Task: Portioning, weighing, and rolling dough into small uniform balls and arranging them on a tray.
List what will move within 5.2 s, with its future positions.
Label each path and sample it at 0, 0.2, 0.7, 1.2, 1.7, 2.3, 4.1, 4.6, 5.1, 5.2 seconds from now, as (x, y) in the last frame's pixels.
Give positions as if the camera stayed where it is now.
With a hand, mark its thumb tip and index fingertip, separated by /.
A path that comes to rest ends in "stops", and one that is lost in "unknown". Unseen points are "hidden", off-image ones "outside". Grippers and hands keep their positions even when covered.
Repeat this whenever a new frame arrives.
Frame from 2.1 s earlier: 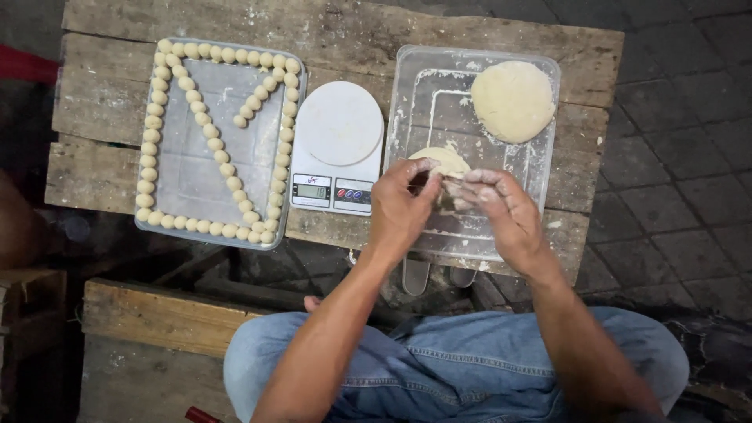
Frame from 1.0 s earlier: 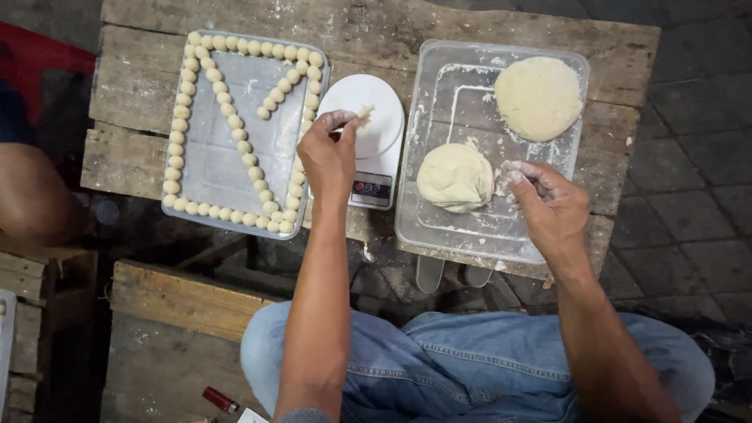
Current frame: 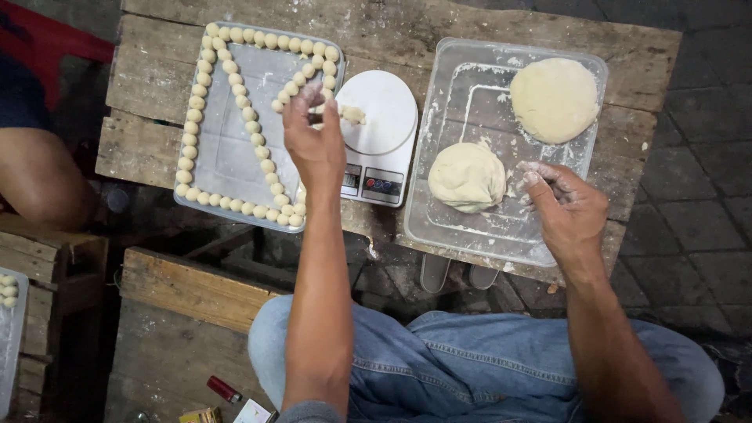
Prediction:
small dough piece rolled into a ball: (351, 115) (351, 115) (386, 119) (505, 183) (512, 183) (505, 182) hidden hidden hidden hidden
left hand: (329, 105)/(318, 87) (344, 129)/(331, 104) (384, 122)/(381, 117) (499, 174)/(496, 169) (504, 175)/(498, 205) (502, 181)/(502, 172) (496, 184)/(517, 196) (475, 241)/(484, 222) (496, 258)/(497, 248) (510, 271)/(518, 214)
right hand: (530, 176)/(532, 162) (529, 178)/(529, 166) (516, 182)/(515, 169) (516, 192)/(523, 181) (512, 188)/(524, 170) (514, 188)/(517, 180) (488, 266)/(504, 195) (514, 206)/(526, 158) (505, 236)/(525, 178) (496, 251)/(521, 183)

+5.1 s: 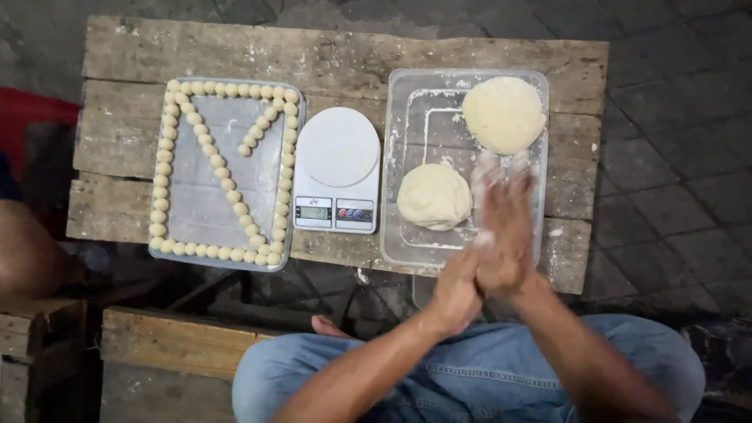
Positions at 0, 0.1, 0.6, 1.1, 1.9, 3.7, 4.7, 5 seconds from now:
small dough piece rolled into a ball: hidden hidden hidden hidden hidden (421, 184) (212, 159) (215, 162)
left hand: (472, 266)/(473, 256) (481, 278)/(481, 222) (455, 182)/(474, 174) (448, 209)/(471, 210) (436, 195)/(443, 192) (436, 185)/(432, 166) (215, 150)/(205, 140) (219, 154)/(215, 146)
right hand: (467, 246)/(473, 190) (461, 261)/(471, 194) (444, 246)/(449, 196) (441, 225)/(437, 174) (384, 283)/(375, 217) outside (489, 231)/(500, 256) (493, 227)/(497, 243)

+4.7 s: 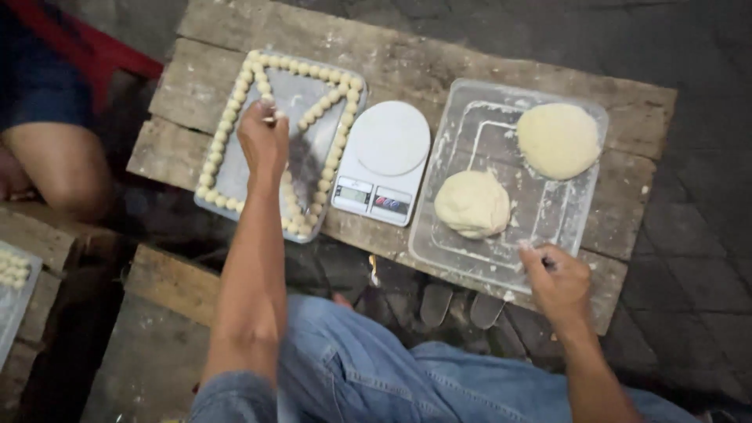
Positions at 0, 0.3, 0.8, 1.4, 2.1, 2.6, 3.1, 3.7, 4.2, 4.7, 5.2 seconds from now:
small dough piece rolled into a ball: (275, 116) (276, 119) (290, 119) stops
small dough piece rolled into a ball: hidden hidden hidden hidden hidden hidden hidden (495, 223) (535, 226) (502, 194) (410, 141)
left hand: (280, 108)/(273, 97) (282, 113)/(280, 105) (292, 123)/(287, 111) (321, 133)/(326, 105) (449, 192)/(454, 171) (465, 204)/(473, 175) (467, 216)/(485, 189) (472, 208)/(489, 194) (466, 208)/(483, 193) (508, 204)/(497, 182) (411, 143)/(401, 129)
right hand: (526, 242)/(531, 271) (531, 239)/(531, 257) (524, 238)/(522, 260) (536, 227)/(540, 218) (489, 230)/(507, 204) (489, 224)/(498, 209) (481, 221)/(503, 209) (502, 221)/(510, 214) (544, 227)/(545, 212) (590, 217)/(535, 185) (557, 205)/(555, 188)

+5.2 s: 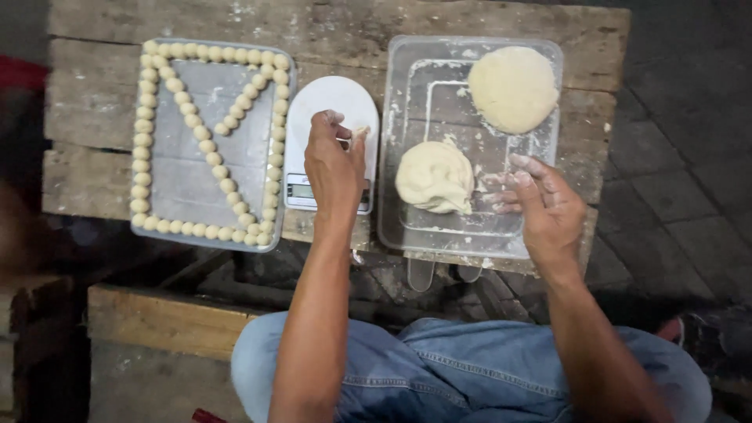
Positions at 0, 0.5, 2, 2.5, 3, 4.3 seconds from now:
small dough piece rolled into a ball: (358, 133) hidden hidden (434, 157) (481, 190) (440, 160)
left hand: (360, 135)/(345, 121) (347, 146)/(346, 109) (354, 137)/(349, 134) (432, 165)/(427, 144) (482, 199)/(481, 185) (438, 165)/(432, 142)
right hand: (524, 176)/(520, 157) (510, 178)/(510, 164) (468, 224)/(477, 211) (491, 197)/(500, 170) (491, 194)/(496, 181) (472, 197)/(471, 185)

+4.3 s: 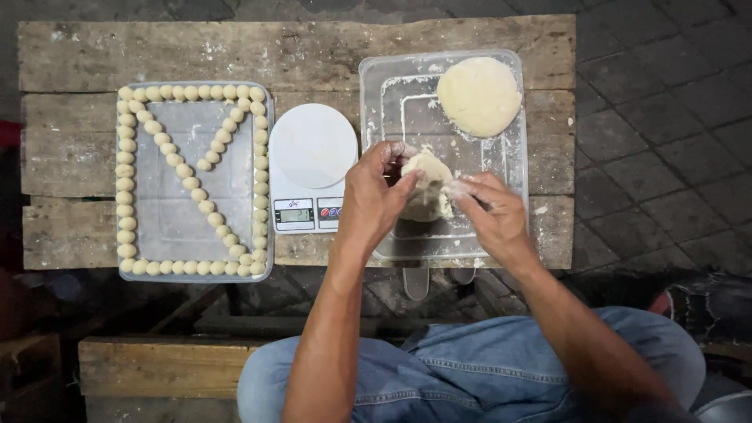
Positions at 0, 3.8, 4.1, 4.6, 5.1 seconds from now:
small dough piece rolled into a ball: (418, 168) hidden hidden (407, 241) (166, 197)
left hand: (416, 173)/(409, 152) (487, 243)/(505, 239) (442, 218)/(459, 194) (424, 223)/(418, 213) (196, 184)/(182, 164)
right hand: (453, 199)/(451, 189) (458, 279)/(454, 219) (451, 285)/(449, 212) (543, 245)/(560, 196) (521, 230)/(525, 203)

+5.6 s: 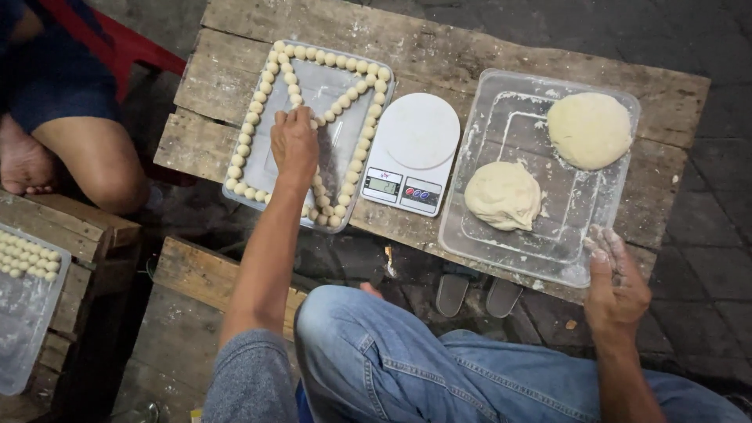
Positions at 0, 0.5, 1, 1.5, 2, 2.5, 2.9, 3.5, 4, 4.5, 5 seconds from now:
left hand: (307, 132)/(308, 115) (310, 134)/(304, 119) (288, 147)/(264, 125) (335, 146)/(317, 121) (314, 135)/(304, 102) (324, 133)/(308, 103) (322, 132)/(313, 109) (334, 148)/(332, 127) (460, 271)/(456, 270) (466, 287)/(463, 289) (471, 307)/(467, 295)
right hand: (597, 254)/(608, 233) (590, 254)/(605, 232) (593, 250)/(605, 232) (600, 246)/(610, 229) (598, 251)/(606, 233) (594, 250)/(605, 232) (590, 251)/(603, 231) (588, 248)/(597, 232) (587, 261)/(592, 254) (602, 286)/(611, 274) (580, 281)/(589, 269)

